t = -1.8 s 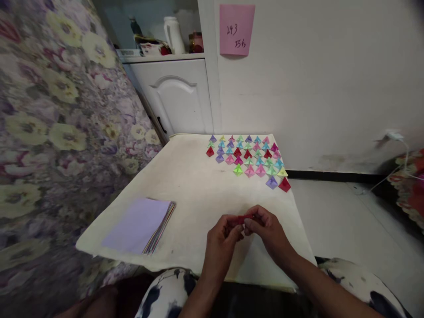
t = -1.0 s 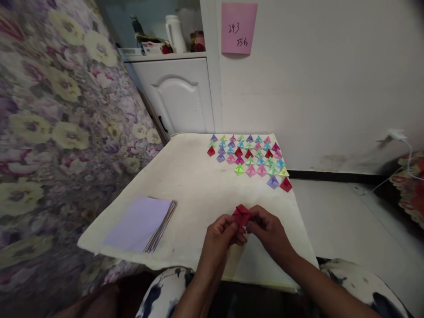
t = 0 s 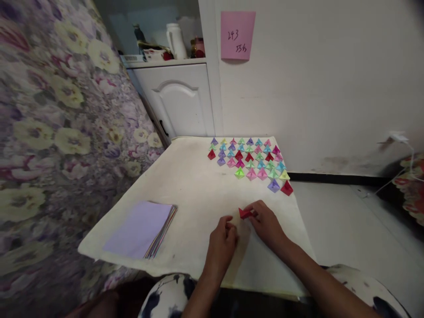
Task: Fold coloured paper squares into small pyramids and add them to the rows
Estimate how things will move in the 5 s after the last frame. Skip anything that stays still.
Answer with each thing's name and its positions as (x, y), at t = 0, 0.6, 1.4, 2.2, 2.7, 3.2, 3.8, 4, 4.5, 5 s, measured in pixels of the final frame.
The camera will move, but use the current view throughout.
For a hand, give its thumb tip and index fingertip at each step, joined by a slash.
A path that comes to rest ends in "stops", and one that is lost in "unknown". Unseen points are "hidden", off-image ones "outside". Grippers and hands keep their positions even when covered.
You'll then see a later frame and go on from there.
red folded paper pyramid: (245, 213) (240, 222) (240, 224) (237, 226) (237, 230) (235, 231) (236, 229) (238, 230) (242, 231) (243, 230)
left hand: (235, 226)/(235, 220) (239, 227)/(238, 224) (238, 228)/(237, 222) (236, 229)/(236, 222) (236, 235)/(237, 223) (235, 238)/(239, 223) (229, 230)/(239, 228) (236, 234)/(240, 235) stops
right hand: (253, 218)/(246, 212) (249, 234)/(241, 238) (250, 225)/(246, 224) (246, 229)/(242, 226) (248, 229)/(240, 230) (245, 233)/(239, 231) (240, 230)/(241, 231) (240, 230)/(241, 231) (243, 231)/(241, 231) (248, 234)/(243, 232)

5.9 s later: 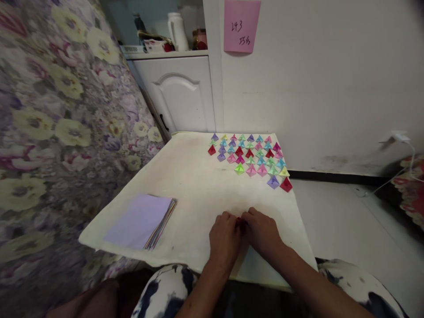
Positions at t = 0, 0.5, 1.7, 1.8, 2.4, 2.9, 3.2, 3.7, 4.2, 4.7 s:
red folded paper pyramid: (241, 223) (240, 225) (235, 227) (237, 226) (238, 226) (236, 227) (239, 227) (239, 226) (239, 225) (255, 210)
left hand: (237, 225)/(240, 227) (236, 227)/(239, 228) (228, 228)/(234, 228) (227, 228)/(234, 228) (227, 225)/(232, 223) (226, 226)/(231, 225) (224, 224)/(230, 222) (226, 226)/(237, 220) (222, 223)/(231, 215) (225, 222)/(233, 218)
right hand: (248, 224)/(245, 227) (244, 228)/(241, 228) (237, 226)/(239, 227) (240, 226)/(240, 225) (243, 226)/(241, 227) (241, 222)/(241, 228) (251, 220)/(246, 215) (255, 223)/(245, 220) (246, 225)/(242, 225) (260, 208)/(259, 212)

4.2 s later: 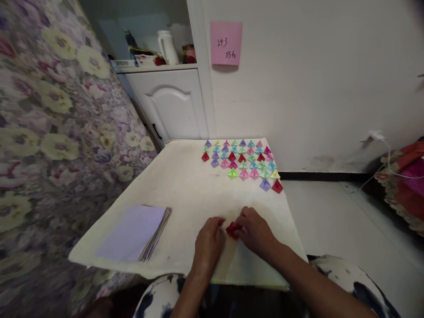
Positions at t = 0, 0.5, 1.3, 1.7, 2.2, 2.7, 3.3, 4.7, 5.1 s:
red folded paper pyramid: (233, 230) (248, 214) (250, 216) (248, 214) (249, 185) (248, 182) (249, 182) (254, 180) (254, 180)
left hand: (217, 229)/(226, 220) (220, 228)/(227, 223) (222, 229)/(228, 228) (220, 230)/(227, 228) (223, 232)/(230, 232) (223, 233)/(231, 234) (229, 221)/(234, 219) (250, 187)/(253, 185) (247, 189)/(251, 181)
right hand: (240, 230)/(237, 230) (254, 212)/(252, 215) (262, 210)/(260, 213) (256, 212)/(254, 216) (255, 185)/(255, 186) (254, 179)/(255, 182) (271, 206)/(270, 209) (261, 210)/(260, 210) (259, 212)/(259, 212)

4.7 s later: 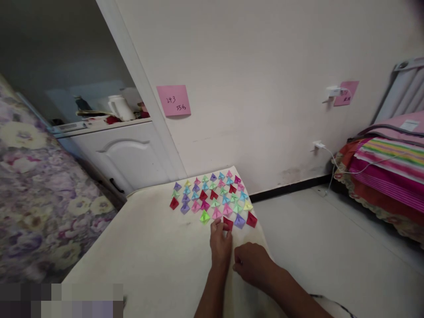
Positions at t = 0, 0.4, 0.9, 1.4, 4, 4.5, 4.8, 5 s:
red folded paper pyramid: (228, 224) (228, 225) (228, 224) (228, 224) (228, 239) stops
left hand: (227, 233)/(229, 229) (223, 237)/(225, 225) (230, 230)/(225, 216) (229, 233)/(227, 216) outside outside outside outside

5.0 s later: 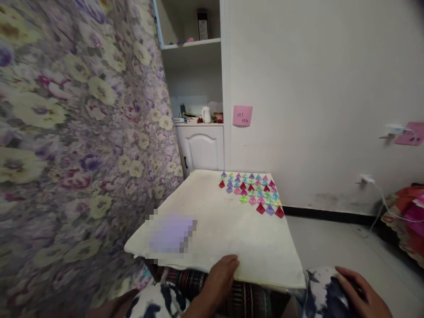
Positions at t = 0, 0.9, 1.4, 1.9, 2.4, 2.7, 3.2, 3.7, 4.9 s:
lavender paper square: (170, 234) (170, 234) (170, 234) (174, 232) (175, 231) (176, 232) (177, 230) (219, 228) (246, 232)
left hand: (231, 274)/(241, 264) (183, 246)/(181, 237) (182, 248)/(180, 243) (179, 246)/(178, 244) (171, 245)/(175, 246) (169, 246)/(173, 246) (171, 246)/(174, 247) (218, 258)/(224, 250) (235, 233)/(235, 230)
right hand: (339, 278)/(337, 273) (249, 253)/(249, 258) (248, 257)/(247, 261) (248, 257)/(247, 262) (248, 257)/(248, 263) (248, 258)/(248, 263) (248, 260)/(247, 263) (242, 242)/(231, 242) (255, 233)/(249, 230)

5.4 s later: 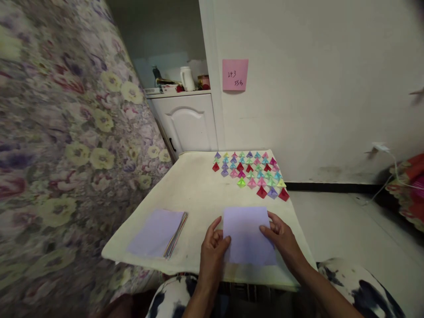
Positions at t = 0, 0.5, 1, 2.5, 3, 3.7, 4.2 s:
lavender paper square: (248, 235) (249, 235) (245, 233) (248, 236) (249, 248) (251, 220) (237, 231)
left hand: (230, 236)/(222, 218) (238, 243)/(235, 232) (236, 242)/(234, 232) (234, 239)/(236, 240) (231, 234)/(234, 233) (228, 231)/(236, 237) (233, 233)/(238, 229)
right hand: (262, 226)/(260, 211) (264, 225)/(266, 205) (260, 238)/(252, 228) (260, 233)/(258, 234) (257, 231)/(258, 235) (265, 231)/(261, 232) (258, 243)/(248, 243)

